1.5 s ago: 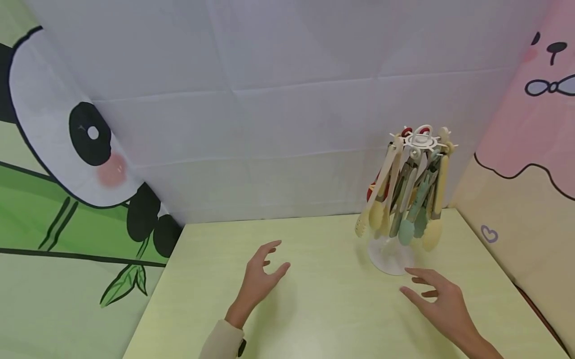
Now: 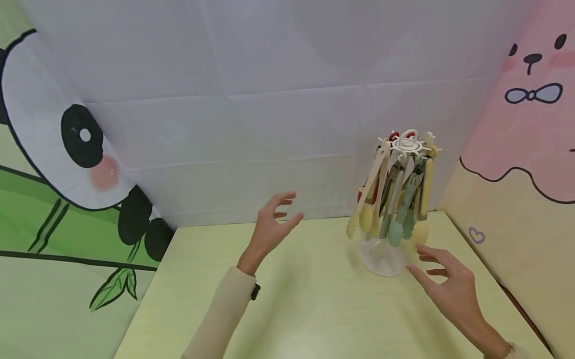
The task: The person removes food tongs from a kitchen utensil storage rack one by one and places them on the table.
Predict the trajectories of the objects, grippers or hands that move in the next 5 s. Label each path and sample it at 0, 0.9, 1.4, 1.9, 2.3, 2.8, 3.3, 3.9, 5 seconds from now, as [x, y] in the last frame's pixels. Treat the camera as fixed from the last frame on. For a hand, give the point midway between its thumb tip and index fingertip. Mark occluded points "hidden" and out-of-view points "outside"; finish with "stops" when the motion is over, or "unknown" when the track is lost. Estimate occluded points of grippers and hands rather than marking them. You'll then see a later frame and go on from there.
mint green silicone-tipped tongs: [405, 206] [405, 206] [405, 206] [405, 206] [405, 206] [405, 206] [405, 206] [405, 206] [394, 203]
left hand: [292, 204] [314, 173] [328, 161] [343, 151] [355, 147] [373, 138] [387, 134] [396, 136] [396, 135]
right hand: [402, 256] [411, 241] [415, 231] [420, 217] [423, 201] [421, 194] [420, 189] [417, 183] [410, 181]

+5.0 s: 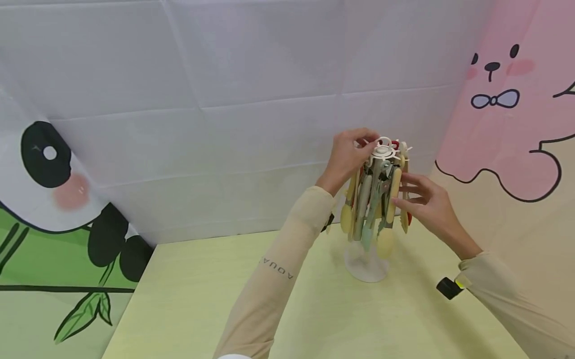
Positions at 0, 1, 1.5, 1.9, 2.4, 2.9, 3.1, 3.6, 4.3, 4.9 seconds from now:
yellow silicone-tipped tongs: [394, 207] [392, 204] [391, 203] [390, 204] [391, 205] [393, 205] [394, 206] [400, 211] [406, 220] [414, 222]
right hand: [386, 186] [383, 186] [382, 182] [382, 183] [381, 183] [385, 182] [386, 182] [392, 185] [398, 195] [405, 198]

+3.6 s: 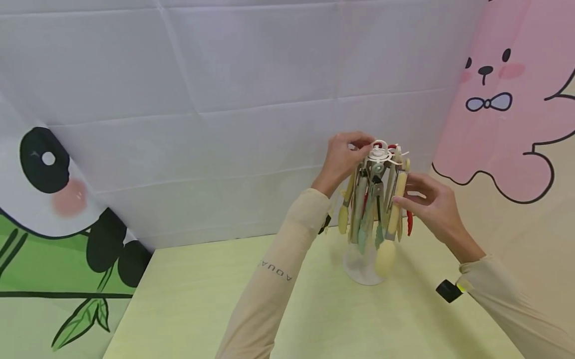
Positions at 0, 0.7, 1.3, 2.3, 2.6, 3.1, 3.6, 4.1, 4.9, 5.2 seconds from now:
yellow silicone-tipped tongs: [396, 213] [403, 222] [410, 224] [424, 232] [427, 236] [426, 243] [424, 248] [422, 254] [420, 263] [418, 266]
mint green silicone-tipped tongs: [371, 211] [371, 211] [371, 211] [371, 211] [375, 211] [377, 210] [380, 212] [384, 211] stops
right hand: [388, 188] [395, 197] [401, 200] [410, 207] [411, 211] [409, 217] [404, 223] [398, 228] [393, 238] [390, 242]

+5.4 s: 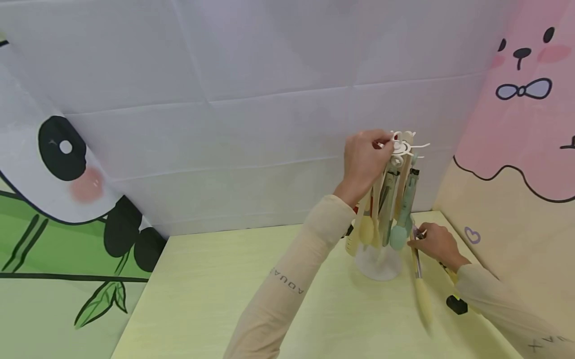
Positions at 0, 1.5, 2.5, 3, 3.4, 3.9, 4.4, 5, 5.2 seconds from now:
yellow silicone-tipped tongs: [430, 265] [417, 281] stops
right hand: [403, 241] [394, 258] [391, 255] [392, 256] [400, 248] [410, 232] [418, 216] [415, 196] [414, 191]

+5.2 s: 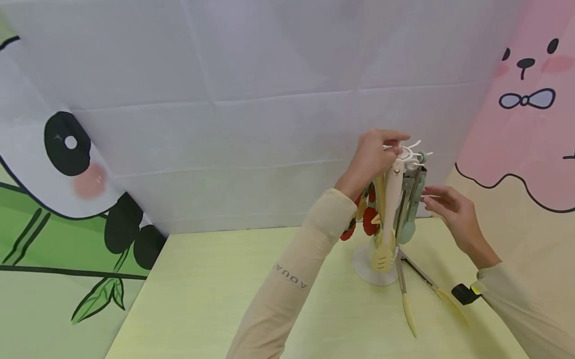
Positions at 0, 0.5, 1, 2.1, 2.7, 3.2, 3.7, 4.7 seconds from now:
mint green silicone-tipped tongs: [414, 203] [414, 203] [413, 204] [423, 205] [432, 206] [439, 209] [447, 216] [461, 230]
right hand: [416, 196] [409, 190] [405, 192] [416, 192] [425, 193] [431, 194] [438, 201] [448, 213]

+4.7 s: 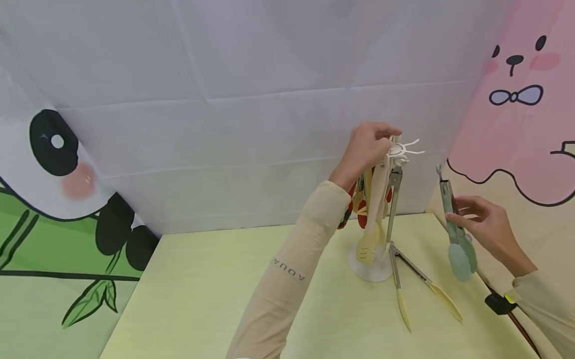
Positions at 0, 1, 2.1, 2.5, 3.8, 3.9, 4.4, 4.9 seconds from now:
mint green silicone-tipped tongs: [454, 225] [459, 244] [457, 262] [456, 269] [450, 279] stops
right hand: [441, 209] [442, 223] [435, 244] [435, 250] [432, 261] stops

